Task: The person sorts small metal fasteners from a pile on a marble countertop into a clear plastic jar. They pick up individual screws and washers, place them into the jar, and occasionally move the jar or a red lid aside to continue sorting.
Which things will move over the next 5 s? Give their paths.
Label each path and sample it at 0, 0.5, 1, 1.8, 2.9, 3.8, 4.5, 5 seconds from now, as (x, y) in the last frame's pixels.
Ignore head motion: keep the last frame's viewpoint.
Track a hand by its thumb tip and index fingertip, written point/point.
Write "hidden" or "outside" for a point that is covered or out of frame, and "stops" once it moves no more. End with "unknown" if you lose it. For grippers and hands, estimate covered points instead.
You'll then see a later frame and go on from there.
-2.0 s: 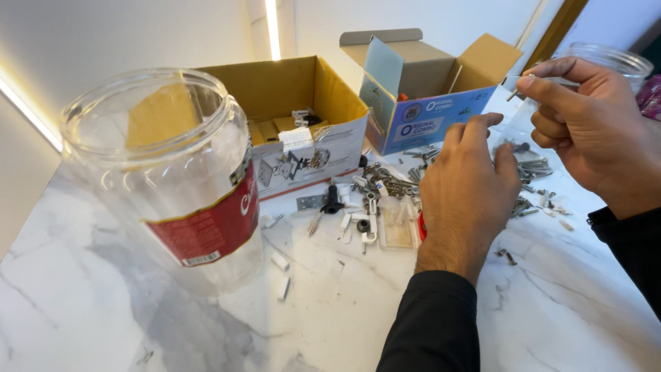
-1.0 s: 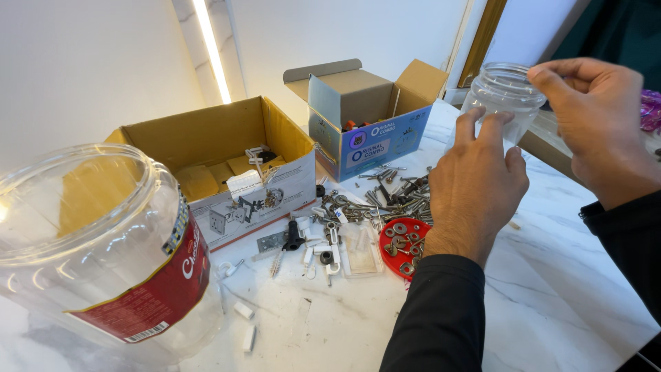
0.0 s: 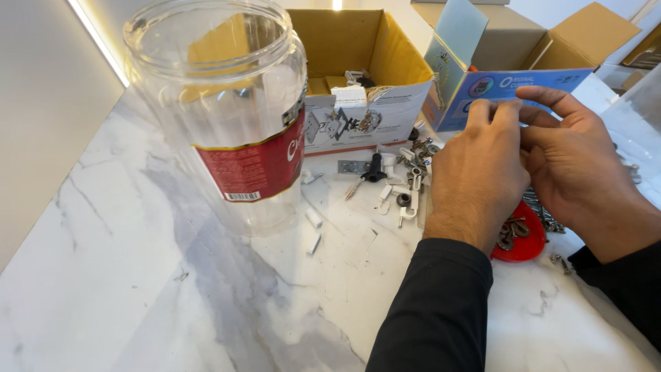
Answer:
long thin silver screw: hidden hidden hidden (517, 106) hidden outside outside hidden
left hand: (515, 155)/(512, 113) (503, 139)/(502, 118) (515, 131)/(514, 105) (506, 107)/(493, 88) (590, 99)/(586, 80) outside outside outside
right hand: (518, 128)/(523, 93) (516, 120)/(519, 98) (523, 120)/(522, 109) (536, 110)/(547, 88) (623, 83)/(615, 76) outside outside outside

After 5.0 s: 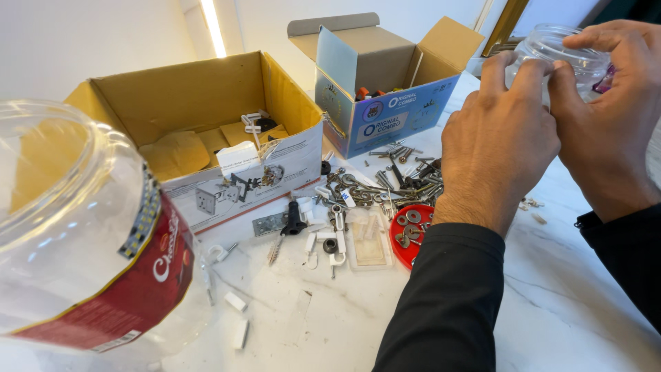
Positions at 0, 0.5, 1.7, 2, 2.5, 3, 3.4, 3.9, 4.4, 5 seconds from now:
left hand: (542, 113)/(540, 68) (417, 178)/(408, 152) (388, 199)/(386, 188) (391, 202)/(386, 188) (392, 206)/(384, 191) (378, 176)/(372, 169) (375, 174)/(371, 169) (336, 108)/(352, 98) (379, 133)/(383, 143) (376, 178)/(373, 175)
right hand: (561, 74)/(566, 63) (409, 118)/(406, 103) (384, 178)/(372, 159) (384, 177)/(370, 155) (383, 174)/(370, 153) (393, 153)/(386, 134) (396, 142)/(385, 126) (394, 132)/(387, 128) (397, 130)/(382, 127) (427, 197)/(422, 194)

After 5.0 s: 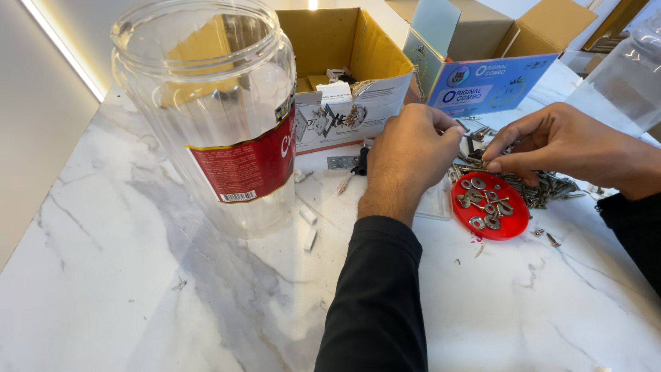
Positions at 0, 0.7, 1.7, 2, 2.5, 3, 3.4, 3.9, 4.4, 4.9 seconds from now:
left hand: (459, 132)/(454, 132) (437, 114)/(445, 110) (452, 145)/(450, 131) (473, 172)/(454, 139) (471, 176)/(444, 148) (478, 189)/(445, 155) (464, 191)/(448, 153) (457, 204)/(458, 148) (450, 203)/(463, 145) (470, 201)/(459, 153)
right hand: (501, 168)/(494, 166) (496, 170)/(492, 168) (474, 179)/(469, 163) (478, 179)/(470, 159) (510, 172)/(502, 164) (522, 204)/(514, 193) (534, 193)/(526, 185) (545, 236)/(540, 224) (544, 227)/(533, 210) (536, 220)/(529, 215)

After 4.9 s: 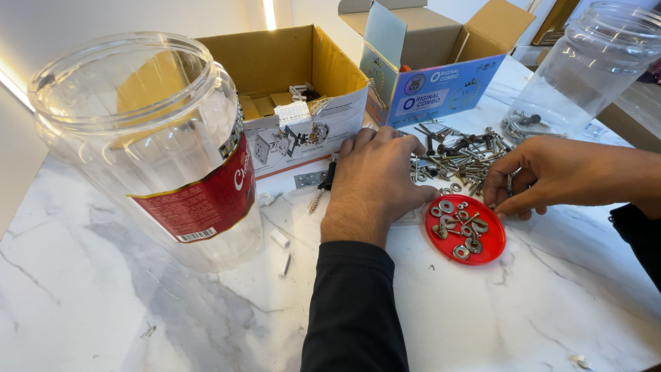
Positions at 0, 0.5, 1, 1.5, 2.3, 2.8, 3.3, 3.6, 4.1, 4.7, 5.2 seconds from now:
small metal washer: hidden hidden hidden hidden (434, 174) (446, 224) (430, 232) stops
left hand: (435, 203)/(420, 157) (446, 179)/(414, 142) (444, 223)/(412, 154) (435, 208)/(402, 157) (405, 164)/(396, 151) (408, 161)/(397, 152) (402, 163)/(395, 155) (383, 159)/(393, 146) (402, 170)/(407, 163) (399, 171)/(395, 162) (404, 178)/(414, 166)
right hand: (501, 214)/(494, 209) (465, 186)/(461, 181) (446, 197)/(441, 198) (441, 186)/(429, 181) (439, 176)/(439, 172) (457, 222)/(458, 211) (444, 227)/(450, 225) (427, 183)/(421, 183) (429, 177)/(421, 173) (429, 191)/(412, 182) (461, 181)/(456, 175)

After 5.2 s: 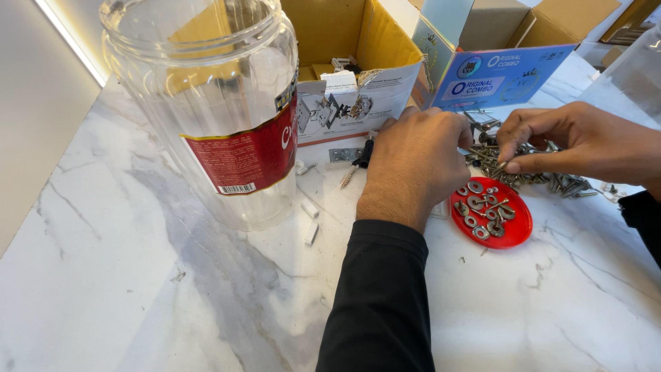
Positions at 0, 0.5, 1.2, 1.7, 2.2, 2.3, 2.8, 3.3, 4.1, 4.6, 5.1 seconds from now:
short small screw: (502, 165) (505, 190) hidden hidden hidden hidden hidden hidden hidden hidden hidden
dark flat-head screw: hidden hidden hidden hidden hidden hidden hidden hidden (487, 109) (486, 104) (479, 49)
left hand: (450, 162)/(462, 150) (463, 184)/(469, 172) (438, 135)/(444, 131) (440, 133)/(452, 124) (453, 130)/(455, 126) (457, 132)/(457, 127) (466, 132)/(466, 128) (462, 131)/(471, 126) (464, 122)/(471, 111) (489, 112)/(488, 89) (472, 57)/(470, 60)
right hand: (508, 173)/(503, 167) (511, 196)/(513, 191) (512, 142)/(499, 138) (486, 141)/(473, 114) (488, 136)/(477, 121) (487, 136)/(477, 119) (491, 131)/(485, 116) (496, 132)/(488, 114) (507, 99)/(502, 95) (510, 88)/(493, 93) (534, 78)/(511, 73)

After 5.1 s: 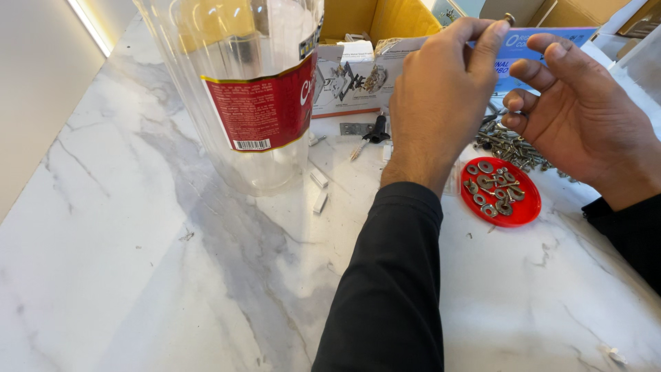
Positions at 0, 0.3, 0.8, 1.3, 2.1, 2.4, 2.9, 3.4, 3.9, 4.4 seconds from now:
dark flat-head screw: (508, 20) (541, 62) outside outside hidden hidden hidden hidden hidden hidden
left hand: (501, 27)/(496, 32) (535, 68)/(523, 82) (642, 32)/(635, 24) outside (660, 94)/outside (614, 123)/(617, 90) (620, 155)/(605, 131) (610, 171)/(608, 120) (624, 124)/(604, 105) (631, 119)/(595, 110)
right hand: (561, 54)/(537, 49) (556, 56)/(530, 57) (655, 25)/(643, 19) outside outside (625, 102)/outside (660, 116)/outside (614, 160)/(604, 144) (557, 164)/(576, 128) (537, 156)/(544, 126)

